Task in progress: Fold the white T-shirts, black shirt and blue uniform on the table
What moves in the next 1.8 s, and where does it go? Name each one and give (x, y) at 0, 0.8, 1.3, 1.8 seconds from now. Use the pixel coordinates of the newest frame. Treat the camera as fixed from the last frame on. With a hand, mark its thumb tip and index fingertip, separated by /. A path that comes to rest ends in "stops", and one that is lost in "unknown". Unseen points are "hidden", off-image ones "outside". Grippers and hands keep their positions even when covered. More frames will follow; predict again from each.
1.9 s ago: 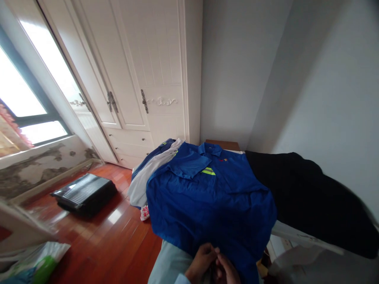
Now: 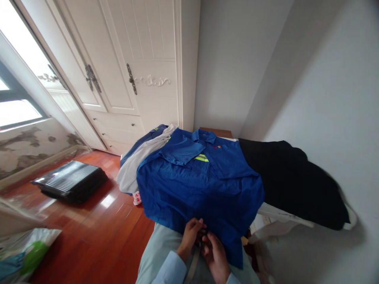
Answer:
left hand: (203, 219)/(201, 228) (209, 226)/(209, 234) (210, 231)/(209, 234) (207, 231)/(207, 235)

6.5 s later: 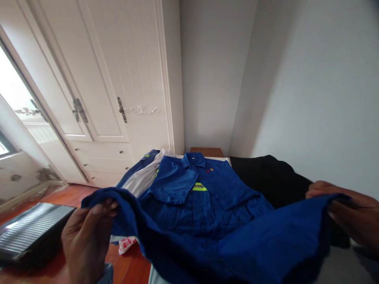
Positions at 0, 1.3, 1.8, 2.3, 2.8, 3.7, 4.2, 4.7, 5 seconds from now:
blue uniform shirt: (201, 225) (200, 171) (198, 169) (194, 174) stops
left hand: (102, 203)/(100, 206) (158, 141)/(157, 144) (163, 146)/(160, 144) (193, 163)/(188, 157) (189, 162)/(184, 159) (170, 167)/(162, 161) stops

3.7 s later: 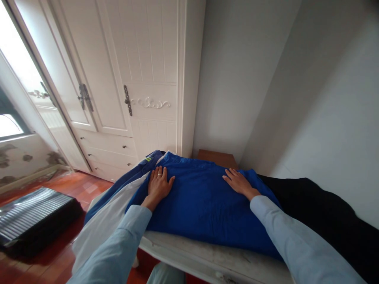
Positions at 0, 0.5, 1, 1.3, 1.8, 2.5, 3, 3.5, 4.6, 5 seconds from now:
left hand: (173, 176)/(165, 167) (173, 177)/(165, 168) (173, 177)/(165, 168) (173, 177)/(165, 168) (173, 177)/(165, 168) (174, 177)/(165, 167) (201, 190)/(202, 178) (242, 203)/(237, 195) (228, 181)/(230, 184) (228, 179)/(228, 185)
right hand: (223, 176)/(226, 170) (239, 179)/(242, 172) (247, 175)/(247, 171) (235, 178)/(239, 172) (210, 241)/(203, 214) (251, 264)/(240, 228) (250, 263)/(239, 229) (249, 264)/(241, 228) (236, 178)/(235, 181) (242, 172)/(243, 187)

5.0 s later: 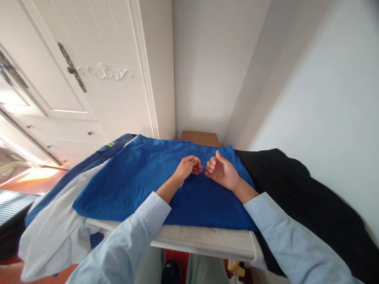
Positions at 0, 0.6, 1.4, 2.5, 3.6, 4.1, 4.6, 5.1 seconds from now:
left hand: (200, 158)/(200, 164) (210, 162)/(206, 167) (207, 166)/(209, 166) (205, 174)/(203, 175) stops
right hand: (214, 149)/(214, 164) (217, 148)/(218, 165) (216, 149)/(213, 165) (209, 159)/(208, 169) stops

